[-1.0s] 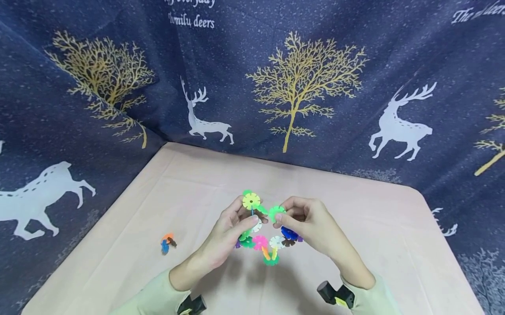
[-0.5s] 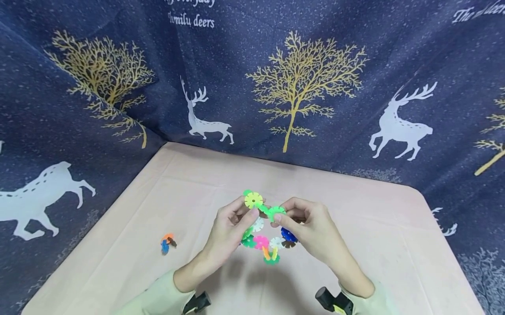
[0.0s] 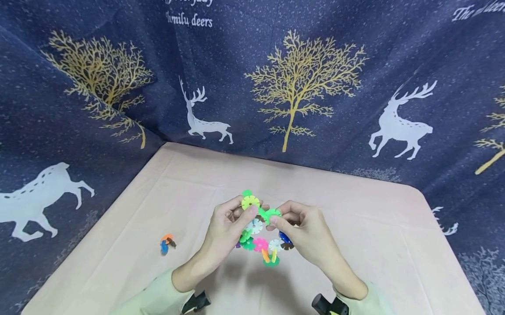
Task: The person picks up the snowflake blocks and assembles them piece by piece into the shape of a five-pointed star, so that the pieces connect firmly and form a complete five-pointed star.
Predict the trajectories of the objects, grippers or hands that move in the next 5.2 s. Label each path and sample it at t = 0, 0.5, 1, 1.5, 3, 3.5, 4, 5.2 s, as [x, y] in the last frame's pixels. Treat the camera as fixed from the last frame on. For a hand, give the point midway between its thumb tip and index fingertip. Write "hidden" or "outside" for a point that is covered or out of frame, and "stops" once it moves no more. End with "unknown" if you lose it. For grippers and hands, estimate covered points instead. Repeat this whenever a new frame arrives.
multicolored snowflake block star assembly: [263, 236] [264, 237] [266, 237] [258, 237] [234, 272] [241, 280] [245, 278] [259, 247]
orange, blue and brown snowflake block cluster: [167, 243] [167, 243] [167, 243] [167, 243] [167, 243] hidden hidden [275, 213]
green snowflake block: [273, 216] [276, 214] [276, 211] [262, 213] [237, 244] [245, 254] [250, 253] [257, 229]
left hand: [260, 206] [262, 208] [267, 207] [254, 207] [228, 243] [237, 250] [242, 250] [254, 229]
right hand: [270, 221] [273, 218] [273, 215] [272, 205] unknown

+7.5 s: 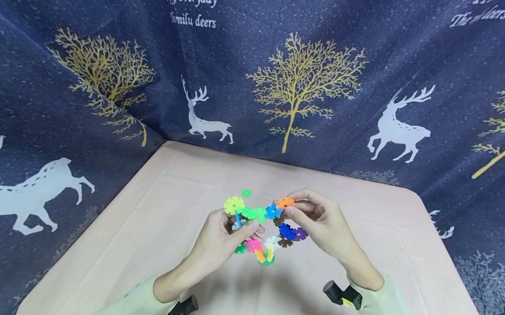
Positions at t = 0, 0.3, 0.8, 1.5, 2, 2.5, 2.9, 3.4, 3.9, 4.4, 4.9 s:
multicolored snowflake block star assembly: [260, 234] [260, 235] [264, 233] [265, 251] [247, 251] [241, 252] [241, 251] [250, 250] [257, 244] [259, 238] [257, 234]
orange, blue and brown snowflake block cluster: [279, 209] [279, 210] [282, 205] [276, 210] [259, 216] [253, 217] [253, 215] [263, 217] [267, 206] [269, 197] [264, 190]
green snowflake block: [260, 214] [258, 216] [263, 212] [262, 222] [242, 225] [235, 226] [236, 225] [245, 225] [250, 217] [254, 211] [253, 206]
green snowflake block: [246, 193] [246, 193] [246, 193] [246, 193] [246, 193] [244, 195] [253, 201] [268, 197] [286, 202] [289, 206] [278, 209]
left hand: [258, 224] [259, 226] [265, 222] [259, 225] [239, 226] [230, 228] [230, 225] [240, 224] [247, 217] [248, 213] [250, 210]
right hand: [285, 208] [286, 212] [286, 203] [277, 203] [258, 193] [242, 199] [252, 203] [267, 202] [285, 207] [287, 210] [279, 214]

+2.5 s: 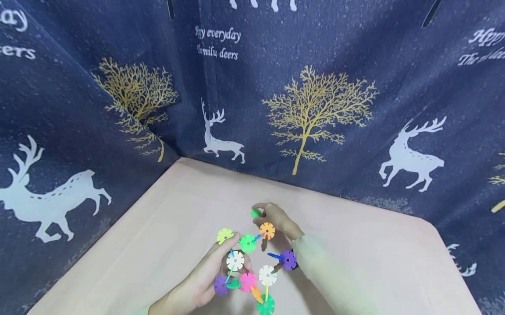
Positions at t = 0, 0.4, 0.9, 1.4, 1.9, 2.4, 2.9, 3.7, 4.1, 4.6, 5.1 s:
multicolored snowflake block star assembly: [252, 270] [253, 268] [262, 268] [269, 262] [272, 257] [269, 252] [272, 255] stops
orange, blue and brown snowflake block cluster: [265, 234] [266, 233] [275, 235] [279, 224] [282, 215] [277, 208] [280, 208] [277, 211] [274, 217] stops
green snowflake block: [248, 242] [248, 242] [257, 242] [263, 235] [267, 229] [266, 224] [269, 225] [270, 228] [270, 231] [271, 234] [271, 237]
green snowflake block: [256, 213] [264, 218] [281, 215] [300, 221] [305, 226] [294, 227] [293, 226] [294, 224] [291, 225] stops
left hand: [243, 245] [243, 242] [253, 241] [260, 234] [261, 230] [263, 228] [266, 225] [268, 227] [271, 225] [273, 224] [276, 224]
right hand: [252, 216] [262, 221] [277, 220] [297, 227] [299, 230] [291, 233] [290, 233] [290, 232] [286, 234] stops

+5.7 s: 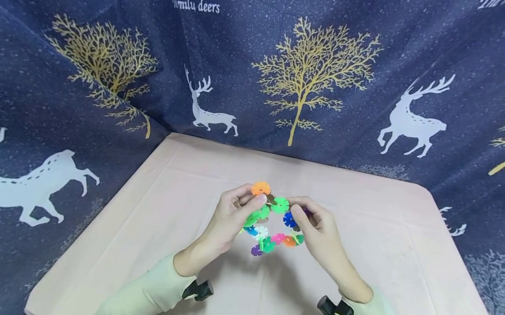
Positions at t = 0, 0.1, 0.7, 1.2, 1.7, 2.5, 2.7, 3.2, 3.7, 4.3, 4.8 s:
multicolored snowflake block star assembly: [272, 227] [272, 227] [270, 226] [271, 225] [272, 223] [275, 223] [276, 223] [275, 223] [278, 223] [278, 222] [288, 208]
orange, blue and brown snowflake block cluster: [263, 192] [261, 192] [258, 189] [258, 190] [262, 190] [265, 189] [266, 189] [267, 186] [269, 187] [269, 186] [290, 171]
green snowflake block: [263, 212] [261, 211] [257, 209] [256, 210] [256, 205] [259, 204] [260, 204] [260, 201] [263, 203] [263, 202] [279, 190]
green snowflake block: [280, 205] [278, 204] [274, 201] [273, 203] [276, 203] [279, 203] [281, 203] [282, 201] [285, 202] [285, 201] [300, 190]
left hand: [267, 197] [265, 195] [261, 193] [262, 193] [265, 200] [269, 205] [272, 204] [269, 195] [271, 195] [278, 199] [263, 191]
right hand: [288, 207] [291, 205] [292, 214] [297, 206] [299, 202] [301, 200] [303, 198] [306, 205] [309, 206] [308, 204] [323, 198]

